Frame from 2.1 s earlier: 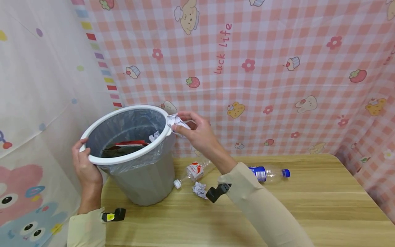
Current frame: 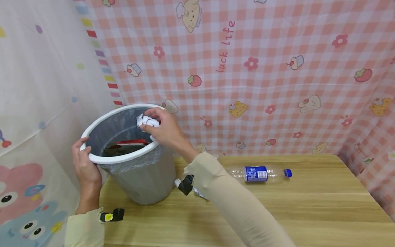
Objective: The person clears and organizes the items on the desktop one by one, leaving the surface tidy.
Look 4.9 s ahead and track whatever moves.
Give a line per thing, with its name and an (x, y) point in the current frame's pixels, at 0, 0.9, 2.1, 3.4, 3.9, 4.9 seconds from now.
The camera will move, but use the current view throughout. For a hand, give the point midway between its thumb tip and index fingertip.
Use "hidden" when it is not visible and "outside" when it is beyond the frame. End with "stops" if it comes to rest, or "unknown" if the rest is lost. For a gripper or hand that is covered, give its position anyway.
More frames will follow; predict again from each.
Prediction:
crumpled white paper ball: (147, 122) (148, 123) (146, 137) stops
right hand: (145, 121) (146, 119) (165, 120) (224, 132) (248, 136) (281, 150)

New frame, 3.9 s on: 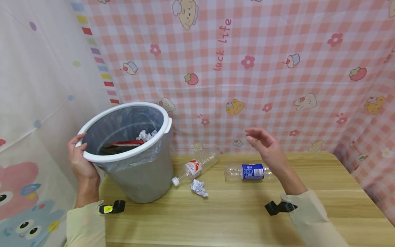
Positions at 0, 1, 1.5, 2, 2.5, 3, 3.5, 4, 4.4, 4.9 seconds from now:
right hand: (244, 134) (277, 148) (277, 157) (271, 160) (268, 164) stops

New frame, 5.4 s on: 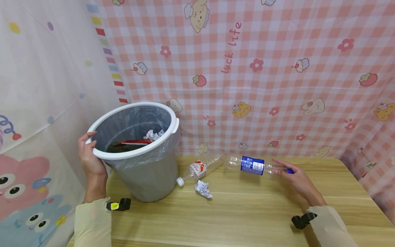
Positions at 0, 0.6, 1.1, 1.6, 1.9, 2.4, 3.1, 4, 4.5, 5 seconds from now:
clear plastic bottle with blue label and cap: (256, 166) (252, 160) (250, 156) (249, 150) (247, 147) (242, 142) (232, 133) (213, 123) (199, 119) (179, 117)
right hand: (270, 163) (266, 158) (265, 153) (263, 148) (261, 145) (258, 140) (250, 132) (233, 122) (221, 117) (202, 114)

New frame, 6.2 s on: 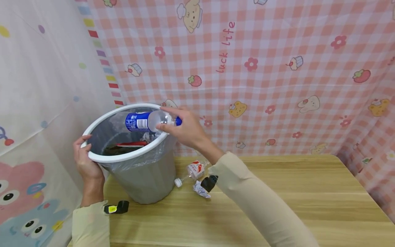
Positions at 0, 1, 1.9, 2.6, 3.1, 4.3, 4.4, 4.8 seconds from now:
clear plastic bottle with blue label and cap: (143, 121) (124, 138) (128, 140) (130, 139) (131, 139) (138, 141) stops
right hand: (159, 117) (137, 130) (140, 126) (145, 128) (147, 126) stops

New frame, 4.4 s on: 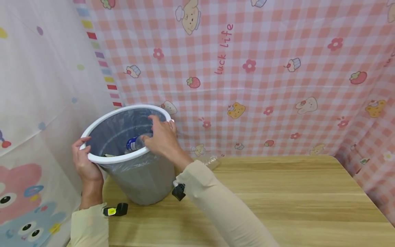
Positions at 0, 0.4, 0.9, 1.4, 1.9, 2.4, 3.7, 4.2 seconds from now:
right hand: (147, 125) (146, 125) (151, 123) (167, 123) (189, 126) (203, 144) (204, 178) (198, 184)

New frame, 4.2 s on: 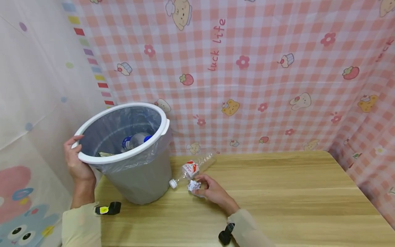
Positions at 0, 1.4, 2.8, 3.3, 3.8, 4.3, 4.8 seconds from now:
crumpled white paper ball: (195, 187) (195, 187) (195, 183) (196, 182) (198, 179) (199, 173) (198, 168)
right hand: (193, 183) (193, 184) (194, 181) (195, 179) (197, 175) (198, 169) (197, 165)

